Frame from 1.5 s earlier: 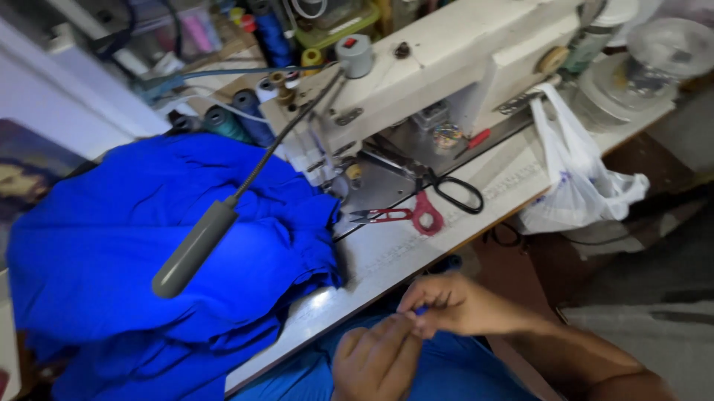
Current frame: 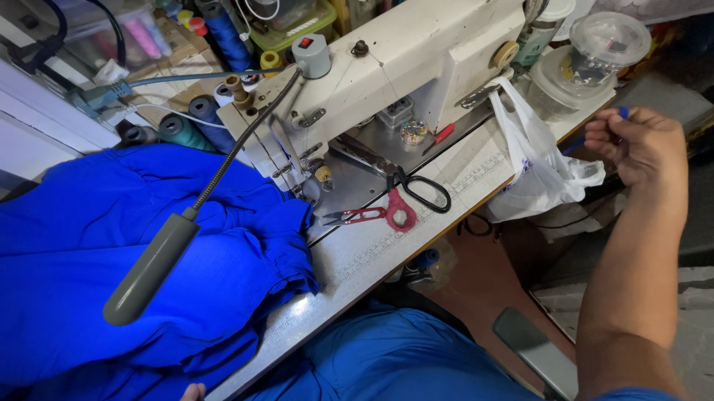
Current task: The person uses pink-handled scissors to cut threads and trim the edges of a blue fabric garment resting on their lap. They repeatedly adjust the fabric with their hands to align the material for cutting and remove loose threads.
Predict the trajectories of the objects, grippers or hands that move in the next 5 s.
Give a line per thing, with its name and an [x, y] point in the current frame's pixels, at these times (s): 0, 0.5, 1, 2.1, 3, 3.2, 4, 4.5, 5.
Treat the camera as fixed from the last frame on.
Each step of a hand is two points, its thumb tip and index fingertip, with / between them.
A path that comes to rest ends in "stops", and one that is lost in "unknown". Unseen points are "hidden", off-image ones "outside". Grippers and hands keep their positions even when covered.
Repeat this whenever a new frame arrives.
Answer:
blue fabric garment: [145, 273] [145, 273] [145, 273] [145, 273] [159, 293] [138, 314] [169, 314] [175, 302] [174, 303]
right hand: [608, 112]/[598, 116] [605, 111]/[595, 118] [589, 141]/[582, 127] [280, 233]/[242, 222] [297, 265]/[291, 258] [255, 300]/[231, 272] [277, 260]/[256, 234] [347, 313]/[304, 316] [413, 203]/[403, 182]

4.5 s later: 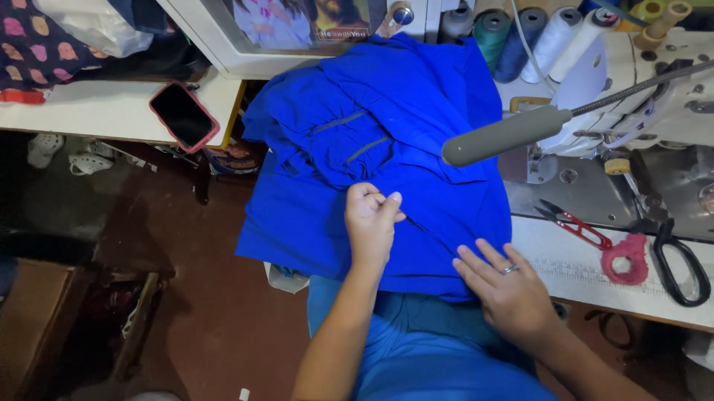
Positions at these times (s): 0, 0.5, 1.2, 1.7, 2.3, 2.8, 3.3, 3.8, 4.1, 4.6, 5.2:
pink-handled scissors: [652, 215] [651, 217] [652, 220] [659, 219] [675, 226] [701, 240] [653, 301] [502, 311] [498, 307] [496, 303] [487, 294]
left hand: [395, 195]/[379, 193] [409, 214]/[382, 210] [429, 241]/[404, 213] [422, 245]/[397, 207] [428, 254]/[376, 204] [435, 247]/[375, 201] [411, 244]/[380, 213] [385, 231]/[381, 224] [389, 226]/[381, 216] stops
right hand: [486, 291]/[455, 261] [637, 261]/[647, 234] [648, 274]/[658, 243] [656, 270]/[688, 247] [683, 282]/[682, 274] [669, 294]/[697, 281] [674, 390]/[696, 378] [534, 369]/[533, 357] [528, 364]/[537, 354] [529, 358]/[543, 349] [519, 345]/[528, 337]

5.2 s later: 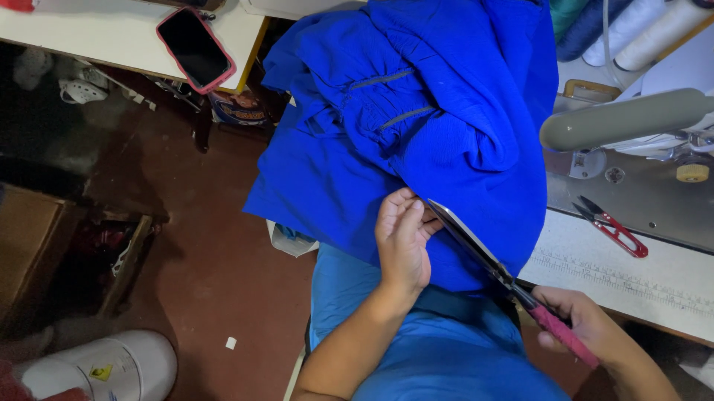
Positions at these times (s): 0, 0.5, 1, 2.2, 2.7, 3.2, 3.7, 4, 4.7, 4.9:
pink-handled scissors: [508, 282] [498, 275] [499, 290] [511, 289] [500, 277] [501, 276] [500, 274] [492, 269] [485, 265] [485, 266]
left hand: [418, 204]/[418, 190] [411, 204]/[418, 190] [402, 205]/[411, 202] [422, 199]/[418, 194] [422, 200]/[418, 193] stops
right hand: [535, 336]/[542, 329] [527, 330]/[533, 324] [523, 346]/[536, 338] [537, 342]/[544, 338] [524, 333]/[533, 328] [524, 331]/[535, 327] [519, 327]/[529, 323] [517, 321]/[528, 319] [510, 313]/[519, 311] [509, 314]/[521, 314]

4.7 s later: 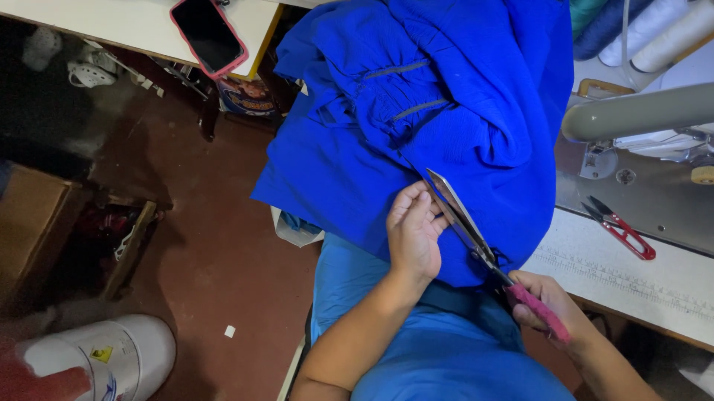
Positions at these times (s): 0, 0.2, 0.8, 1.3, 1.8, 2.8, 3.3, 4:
pink-handled scissors: [491, 261] [491, 262] [491, 261] [521, 299] [561, 308] [529, 301] [502, 280] [497, 275]
left hand: [425, 195]/[431, 183] [426, 196]/[431, 185] [425, 196]/[431, 188] [426, 202]/[429, 201] [454, 210]/[435, 217] [432, 221]/[426, 224] stops
right hand: [515, 308]/[523, 308] [514, 310]/[524, 311] [504, 310]/[526, 308] [557, 356]/[545, 349] [563, 367]/[585, 363] [546, 351]/[561, 351] [522, 339]/[537, 334] [517, 333]/[529, 327]

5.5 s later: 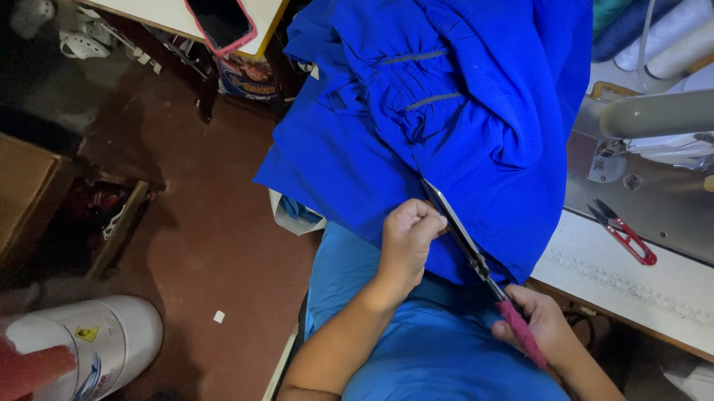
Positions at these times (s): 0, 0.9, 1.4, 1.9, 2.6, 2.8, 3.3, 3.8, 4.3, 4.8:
pink-handled scissors: [481, 268] [471, 256] [472, 257] [477, 263] [473, 255] [470, 252] [467, 250] [464, 252] [637, 324] [711, 252]
thin blue fabric scrap: hidden hidden hidden hidden hidden hidden hidden [446, 226] [443, 241] [613, 253]
left hand: [443, 219]/[440, 223] [446, 224]/[442, 230] [445, 226]/[440, 230] [447, 228]/[440, 235] [445, 228]/[437, 236] [446, 230]/[440, 236] [446, 232]/[441, 237] [443, 236]/[438, 238] [446, 257]/[443, 264] [605, 262]/[599, 264]
right hand: [489, 327]/[502, 319] [478, 316]/[497, 310] [477, 312]/[501, 312] [485, 321]/[505, 318] [479, 312]/[498, 309] [474, 307]/[493, 305] [473, 305]/[497, 305] [471, 310]/[495, 306] [660, 368]/[655, 394] [704, 319]/outside

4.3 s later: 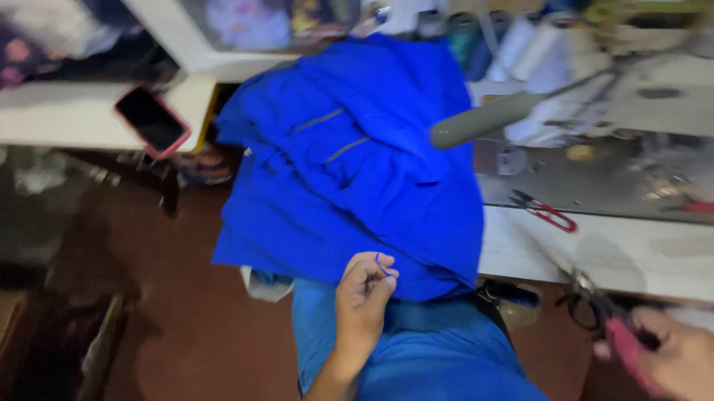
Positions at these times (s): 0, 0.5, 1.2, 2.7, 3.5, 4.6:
pink-handled scissors: [587, 290] [616, 209] stops
blue fabric garment: [355, 173] [355, 173] [355, 173] [356, 150] stops
thin blue fabric scrap: [382, 265] [523, 234] hidden hidden hidden hidden
left hand: [389, 279]/[386, 287] [521, 244]/[517, 247] [628, 292]/[638, 266] [263, 163]/[249, 134] [321, 139]/[315, 142] [329, 164]/[318, 112]
right hand: [612, 324]/[619, 350] [628, 268]/[650, 260] outside [426, 160]/[429, 163] [397, 197]/[397, 142] [378, 209]/[379, 177]

